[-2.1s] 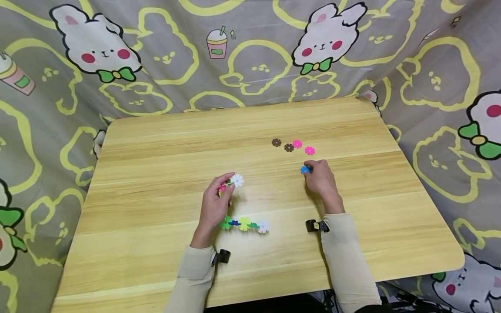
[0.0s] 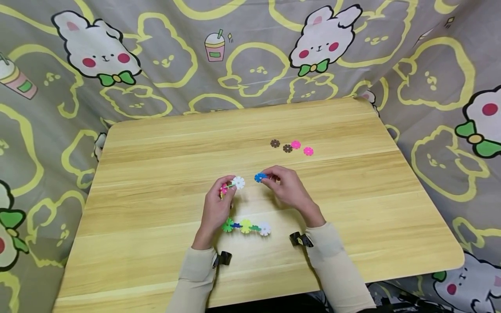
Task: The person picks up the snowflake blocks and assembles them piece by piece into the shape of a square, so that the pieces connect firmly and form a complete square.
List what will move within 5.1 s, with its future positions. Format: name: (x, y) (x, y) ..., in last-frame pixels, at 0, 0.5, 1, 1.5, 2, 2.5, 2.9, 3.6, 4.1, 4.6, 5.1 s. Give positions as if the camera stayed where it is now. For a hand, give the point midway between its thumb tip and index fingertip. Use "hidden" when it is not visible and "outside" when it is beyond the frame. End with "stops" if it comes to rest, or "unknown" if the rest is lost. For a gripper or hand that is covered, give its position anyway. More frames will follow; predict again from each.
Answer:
blue snowflake block: (260, 177) (252, 181) (250, 184) (250, 184) (248, 184) (244, 183) stops
pink snowflake block: (308, 151) (308, 151) (308, 151) (308, 151) (308, 151) (308, 151) (308, 151) (308, 151) (307, 155) (297, 160) (273, 167)
right hand: (261, 180) (252, 184) (250, 186) (248, 187) (253, 184) (288, 162) (302, 154) (311, 148) (307, 154) (297, 158) (273, 166)

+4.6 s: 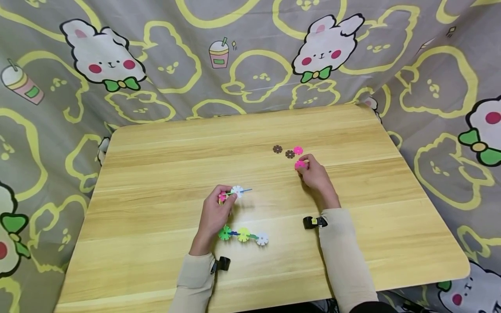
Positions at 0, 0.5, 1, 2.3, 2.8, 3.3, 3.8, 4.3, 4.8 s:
multicolored snowflake block chain: (225, 233) (224, 234) (224, 232) (227, 232) (231, 229) (259, 222) (270, 226) (267, 229) (265, 226)
blue snowflake block: (247, 190) (245, 190) (244, 189) (246, 188) (245, 184) (249, 185) (238, 199) (232, 199) (228, 198)
pink snowflake block: (300, 165) (276, 173) (258, 183) (254, 186) (254, 180) (252, 176) (237, 188) (231, 189) (226, 188)
right hand: (299, 163) (276, 171) (259, 183) (253, 186) (252, 178) (251, 175) (237, 189) (248, 180) (288, 158)

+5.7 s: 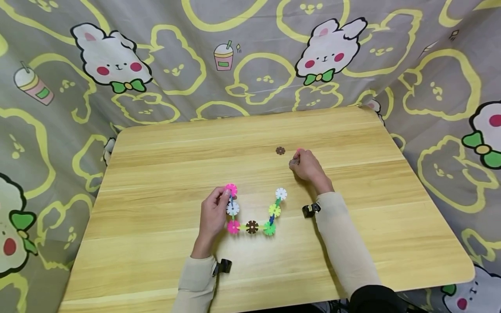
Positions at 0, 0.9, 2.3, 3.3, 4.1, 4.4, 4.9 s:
brown snowflake block: (294, 163) (270, 169) (246, 189) (238, 191) stops
right hand: (293, 163) (270, 170) (243, 193) (270, 169) (301, 155) stops

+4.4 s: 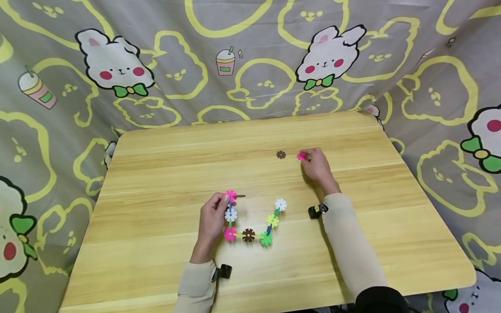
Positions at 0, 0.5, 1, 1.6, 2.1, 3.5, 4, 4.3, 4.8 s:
pink snowflake block: (301, 156) (302, 158) (301, 163) (286, 169) (264, 180) (249, 193) (247, 191) (244, 192) (240, 193)
left hand: (230, 199) (230, 199) (231, 198) (229, 197) (228, 195) (232, 196) (237, 191) stops
right hand: (303, 156) (301, 158) (298, 165) (284, 168) (265, 179) (248, 194) (248, 192) (245, 193) (264, 175)

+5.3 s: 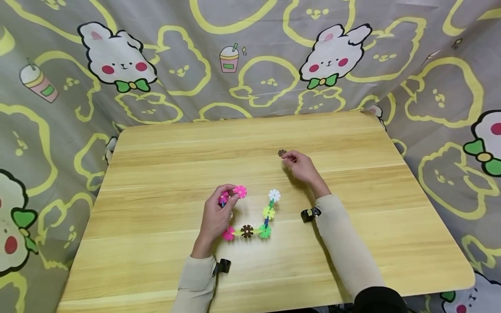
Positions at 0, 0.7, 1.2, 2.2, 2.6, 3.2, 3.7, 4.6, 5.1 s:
multicolored snowflake block chain: (265, 232) (266, 236) (267, 236) (270, 235) (270, 235) (271, 238) (272, 240) (269, 228) (269, 230)
pink snowflake block: (224, 198) (225, 200) (227, 200) (229, 199) (229, 200) (232, 202) (234, 203) (225, 199) (225, 199)
pink snowflake block: (240, 191) (242, 194) (243, 195) (246, 194) (246, 195) (248, 196) (249, 197) (240, 191) (241, 192)
brown snowflake block: (282, 153) (282, 153) (286, 160) (263, 189) (260, 194) (260, 196) (260, 197) (252, 189) (253, 191)
left hand: (237, 193) (238, 195) (240, 196) (243, 195) (243, 195) (245, 199) (247, 202) (238, 195) (238, 197)
right hand: (284, 159) (283, 152) (285, 161) (261, 191) (256, 196) (256, 198) (255, 199) (274, 185) (269, 190)

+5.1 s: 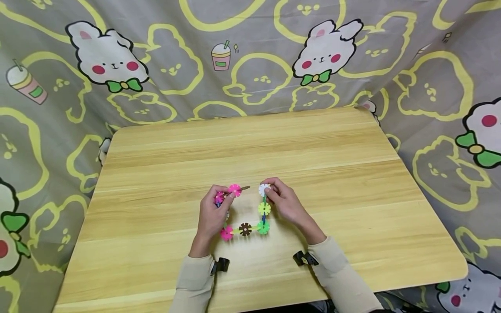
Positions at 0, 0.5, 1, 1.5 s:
blue snowflake block: (218, 204) (221, 204) (224, 206) (230, 201)
pink snowflake block: (219, 197) (223, 198) (226, 200) (231, 195)
pink snowflake block: (235, 190) (239, 193) (242, 195) (246, 192)
brown snowflake block: (245, 188) (249, 192) (252, 195) (256, 191)
left hand: (232, 195) (236, 196) (239, 198) (244, 194)

